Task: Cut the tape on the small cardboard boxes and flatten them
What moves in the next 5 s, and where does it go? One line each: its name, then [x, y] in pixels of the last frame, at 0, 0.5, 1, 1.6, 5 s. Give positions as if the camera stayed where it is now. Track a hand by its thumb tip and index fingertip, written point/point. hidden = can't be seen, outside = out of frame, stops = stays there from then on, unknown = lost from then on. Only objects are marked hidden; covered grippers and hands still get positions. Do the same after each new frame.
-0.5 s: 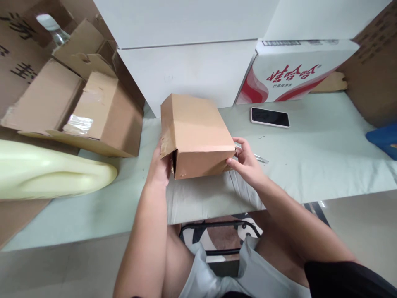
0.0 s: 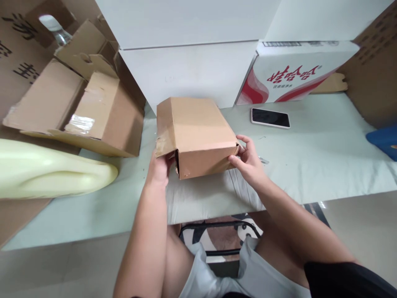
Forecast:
small brown cardboard box: [197, 137] [197, 136] [200, 136] [203, 138] [200, 168]
left hand: [171, 139]/[176, 139] [172, 137]/[172, 135] [170, 139]/[168, 135] [194, 158]/[178, 157] unknown
right hand: [227, 156]/[235, 139] [225, 155]/[232, 146] [244, 140]/[248, 152] [249, 137]/[254, 149] [243, 155]/[235, 150]

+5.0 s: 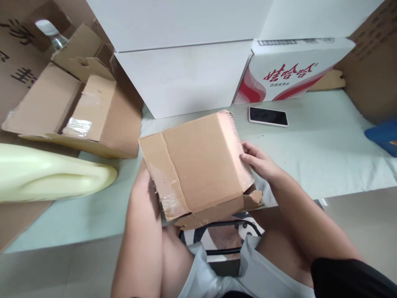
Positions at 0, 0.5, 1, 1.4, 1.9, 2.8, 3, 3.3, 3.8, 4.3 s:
small brown cardboard box: [198, 168] [200, 169] [200, 167] [190, 150] [179, 135] [179, 135] [180, 135] [182, 136] [178, 134] [185, 127]
right hand: [240, 154]/[232, 149] [234, 155]/[233, 149] [236, 151]/[236, 147] [240, 150]/[237, 149] [245, 143]/[245, 139] [236, 149]/[236, 149] [236, 148]/[238, 150] [236, 148]/[237, 150] [235, 150]/[237, 152] [233, 156]/[228, 153]

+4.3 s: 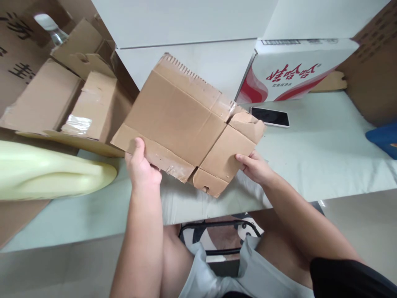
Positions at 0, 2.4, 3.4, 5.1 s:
small brown cardboard box: [186, 126] [328, 91] stops
small brown cardboard box: [85, 111] [85, 111] [85, 113] [176, 135]
left hand: [141, 135]/[137, 136] [144, 139]/[148, 144] [125, 147]/[77, 130] [127, 150]/[118, 130]
right hand: [235, 156]/[230, 153] [348, 107]/[360, 101] [200, 186]/[196, 187] [222, 164]/[226, 147]

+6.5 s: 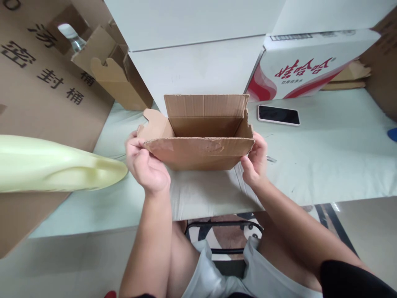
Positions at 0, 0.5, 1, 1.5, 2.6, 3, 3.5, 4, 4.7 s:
small brown cardboard box: [202, 136] [203, 136] [206, 135] [209, 137] [212, 144] stops
left hand: [140, 148]/[147, 151] [150, 147]/[150, 157] [157, 145]/[151, 159] [161, 144]/[156, 151] [174, 145]/[180, 134] [174, 145]/[183, 138] [175, 145]/[182, 140] [173, 145]/[181, 143] [174, 144]/[180, 144]
right hand: [242, 159]/[245, 137] [240, 160]/[236, 147] [245, 146]/[252, 111] [244, 149]/[245, 117] [246, 148]/[239, 139] [245, 146]/[241, 129] [245, 146]/[243, 130] stops

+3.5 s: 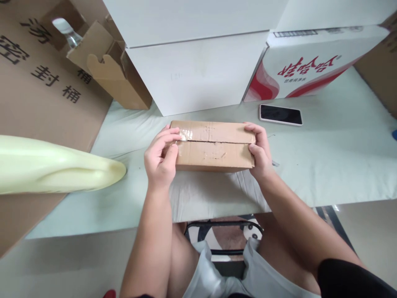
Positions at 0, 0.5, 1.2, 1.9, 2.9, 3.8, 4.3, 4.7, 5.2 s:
white utility knife: [273, 162] [273, 162] [273, 162] [273, 162] [273, 162] [273, 162] [240, 153] [247, 147] [354, 110]
small brown cardboard box: [213, 145] [213, 145] [214, 145] [215, 145] [194, 107] [209, 143] [191, 149] [195, 148] [212, 160]
left hand: [174, 146]/[182, 141] [173, 145]/[180, 144] [173, 145]/[180, 145] [173, 140]/[181, 147] [152, 134]/[165, 137] unknown
right hand: [247, 147]/[244, 131] [249, 148]/[245, 133] [249, 147]/[245, 133] [253, 149]/[246, 131] [233, 155]/[219, 138] [230, 165]/[226, 163] [243, 159]/[238, 152] [245, 150]/[244, 150] [370, 103]/[372, 97]

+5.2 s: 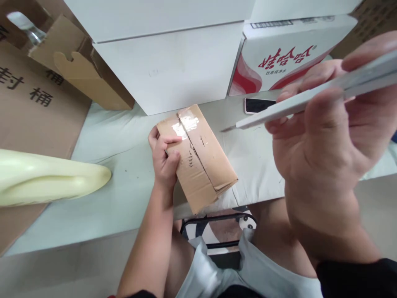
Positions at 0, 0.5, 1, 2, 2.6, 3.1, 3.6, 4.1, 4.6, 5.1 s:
white utility knife: [316, 98] [284, 157] [239, 158] [230, 164] [223, 166] [224, 170] [224, 171] [225, 175] [228, 176] [229, 178]
small brown cardboard box: [197, 157] [207, 167] [205, 167] stops
left hand: [181, 152]/[179, 142] [190, 161]/[194, 151] [189, 156]/[189, 138] [189, 155]/[190, 137] stops
right hand: [319, 90]/[323, 83] [280, 137]/[247, 150] [207, 149]/[220, 149] [207, 151]/[215, 150] [205, 153]/[211, 153] [207, 157]/[212, 154] [207, 158]/[212, 155] [208, 161]/[213, 157] [208, 162]/[215, 159] [207, 164]/[212, 163]

